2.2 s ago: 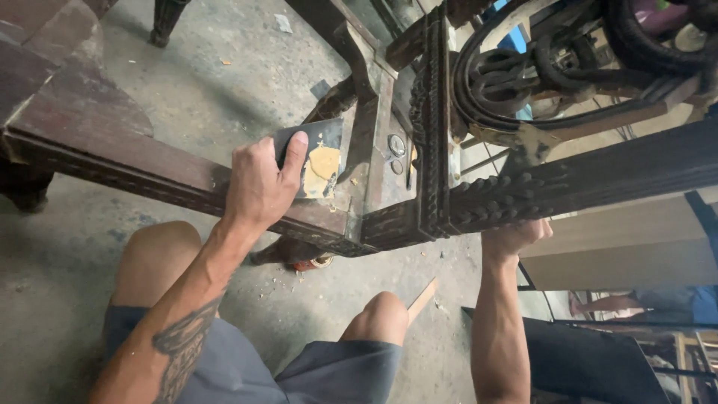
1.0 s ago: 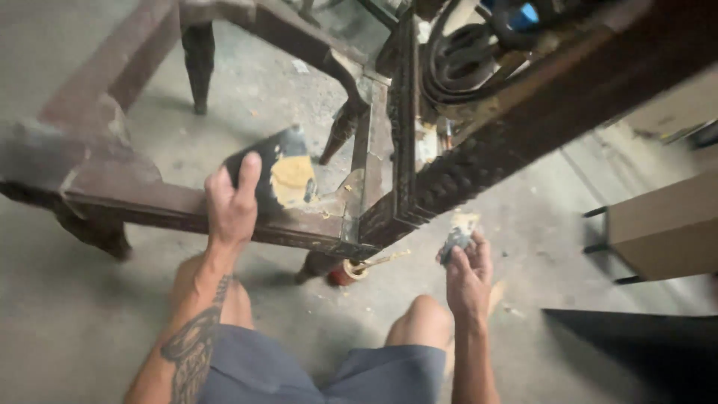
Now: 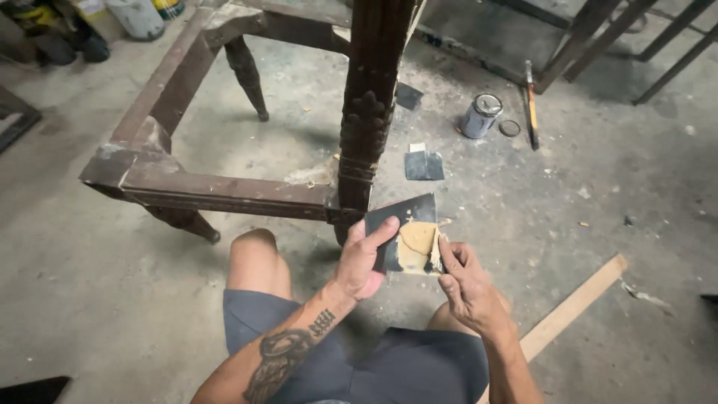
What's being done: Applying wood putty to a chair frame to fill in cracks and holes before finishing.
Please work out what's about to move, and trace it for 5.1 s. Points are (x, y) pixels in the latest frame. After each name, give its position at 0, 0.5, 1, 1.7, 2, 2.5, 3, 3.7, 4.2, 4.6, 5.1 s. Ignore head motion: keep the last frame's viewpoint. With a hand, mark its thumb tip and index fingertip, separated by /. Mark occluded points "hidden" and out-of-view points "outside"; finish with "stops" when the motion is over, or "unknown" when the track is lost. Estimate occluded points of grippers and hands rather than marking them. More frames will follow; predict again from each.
black plate with tan putty: (404, 233) (420, 210) (429, 200) (334, 159) (332, 159) (333, 158) (331, 161) (331, 162) (330, 162) (328, 162) (324, 166)
small putty scraper: (439, 254) (487, 234) (450, 233) outside outside outside outside outside outside outside outside
left hand: (403, 214)/(405, 211) (420, 206)/(413, 189) (423, 203)/(428, 171) (313, 143)/(333, 89) (315, 141)/(333, 85) (314, 143)/(331, 94) (309, 146)/(335, 89) (308, 146)/(334, 90) (306, 146)/(333, 89) stops
right hand: (442, 278)/(440, 237) (490, 259)/(488, 224) (446, 253)/(442, 223) outside outside (473, 15)/outside (453, 36)/outside (426, 2)/outside outside outside outside

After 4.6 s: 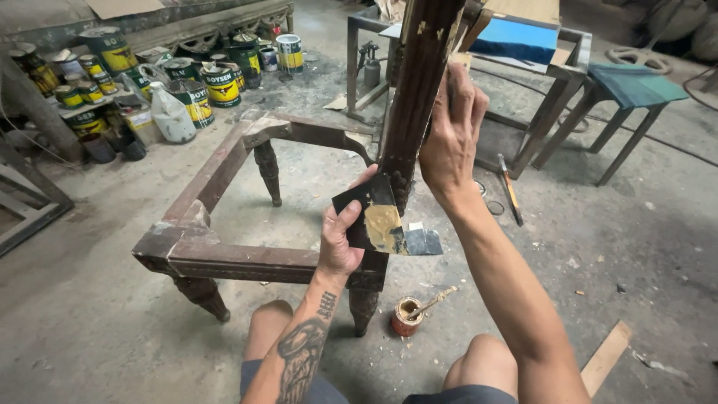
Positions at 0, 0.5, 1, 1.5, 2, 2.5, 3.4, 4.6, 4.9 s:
black plate with tan putty: (371, 217) (369, 219) (368, 215) (370, 218) (417, 210) (397, 202) (391, 218) stops
small putty scraper: (458, 64) (455, 73) (441, 112) (435, 122) (450, 227) (474, 219) (430, 110) (444, 135) (463, 114)
left hand: (358, 203)/(373, 170) (357, 204)/(373, 169) (357, 204)/(370, 174) (362, 205)/(374, 172) (408, 212)/(414, 199) (379, 198)/(382, 189) (380, 204)/(376, 170) (381, 205)/(384, 173) (382, 204)/(385, 172)
right hand: (427, 102)/(440, 65) (421, 108)/(424, 77) (436, 148)/(425, 117) (428, 155)/(416, 134) (465, 256)/(457, 227) (487, 249)/(484, 218) (442, 130)/(426, 115) (442, 162)/(431, 137) (454, 144)/(450, 115)

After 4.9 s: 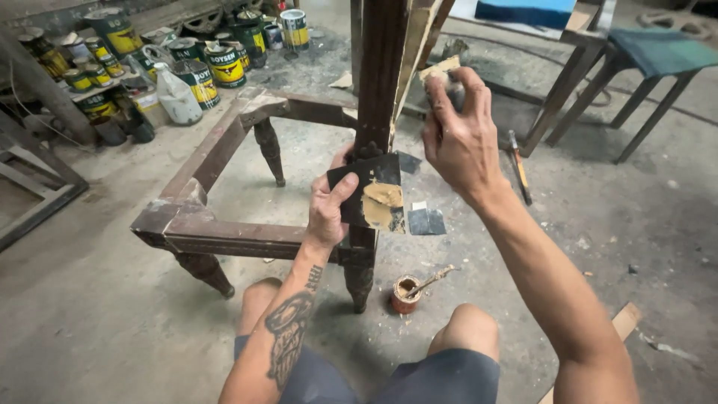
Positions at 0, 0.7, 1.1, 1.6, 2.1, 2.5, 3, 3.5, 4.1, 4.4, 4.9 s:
black plate with tan putty: (370, 194) (361, 195) (357, 197) (350, 195) (319, 201) (282, 220) (277, 220) stops
small putty scraper: (442, 79) (447, 36) outside hidden hidden hidden hidden outside outside outside outside
left hand: (357, 176)/(362, 143) (356, 181)/(367, 166) (340, 175)/(350, 141) (333, 175)/(344, 137) (305, 181)/(313, 137) (284, 206)/(292, 205) (278, 202)/(278, 219) (272, 201)/(263, 216) (274, 200)/(274, 216) stops
right hand: (434, 111)/(427, 80) (464, 54)/(450, 39) outside (435, 53)/(419, 36) (447, 19)/(438, 28) (518, 36)/(512, 33) outside outside outside outside (381, 5)/outside

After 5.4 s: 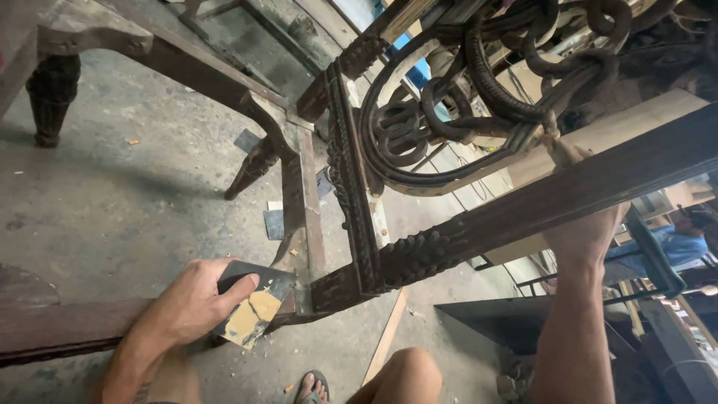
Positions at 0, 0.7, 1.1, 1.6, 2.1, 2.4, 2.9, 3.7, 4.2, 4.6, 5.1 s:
small putty scraper: (552, 132) (523, 172) (542, 145) (549, 128) (545, 149) (520, 165) (589, 218) (579, 177) (576, 222) (635, 142) (604, 128)
left hand: (256, 276)/(253, 296) (257, 275)/(252, 298) (257, 277)/(242, 302) (256, 275)/(253, 296) (255, 278)/(241, 252) (257, 272)/(255, 289) (253, 277)/(233, 295) (262, 274)/(248, 288) (259, 270)/(248, 280) (261, 270)/(249, 280) (265, 275)/(254, 285)
right hand: (545, 164)/(546, 144) (547, 213)/(554, 223) (537, 158)/(540, 151) (557, 169)/(552, 143) (555, 165)/(543, 145) (570, 208)/(559, 196) (576, 212)/(573, 218) (584, 180)/(568, 187) (577, 224)/(573, 209) (615, 164)/(644, 149) (572, 171)/(606, 119)

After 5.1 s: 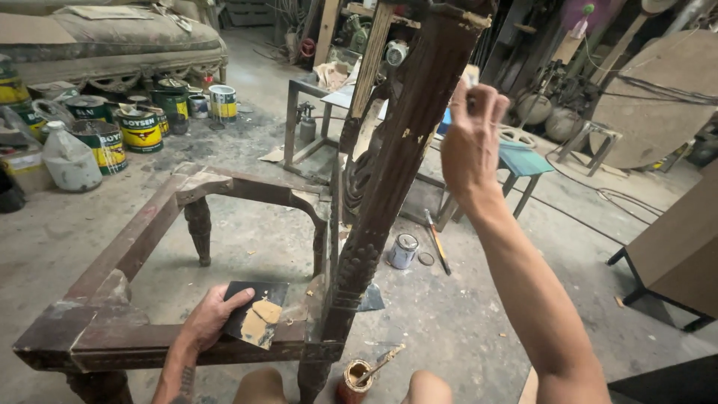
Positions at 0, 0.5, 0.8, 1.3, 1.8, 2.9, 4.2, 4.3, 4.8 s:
small putty scraper: (470, 83) (472, 338) (506, 162) (464, 85) hidden (484, 111) (468, 105) (469, 107) (475, 95)
right hand: (479, 131)/(461, 77) (483, 357)/(479, 343) (522, 193)/(515, 169) (471, 75)/(461, 55) (477, 95)/(446, 81) (497, 128)/(489, 105) (474, 132)/(466, 129) (460, 137)/(458, 130) (461, 125)/(458, 114)

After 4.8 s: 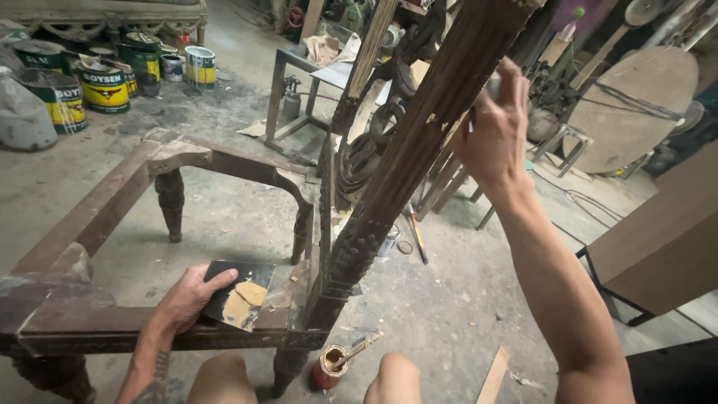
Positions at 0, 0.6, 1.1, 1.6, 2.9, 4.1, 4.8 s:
right hand: (475, 116)/(475, 103) (481, 137)/(481, 131) (481, 103)/(478, 96) (490, 112)/(485, 95) (478, 88)/(478, 93) (474, 117)/(483, 126) (474, 109)/(473, 99)

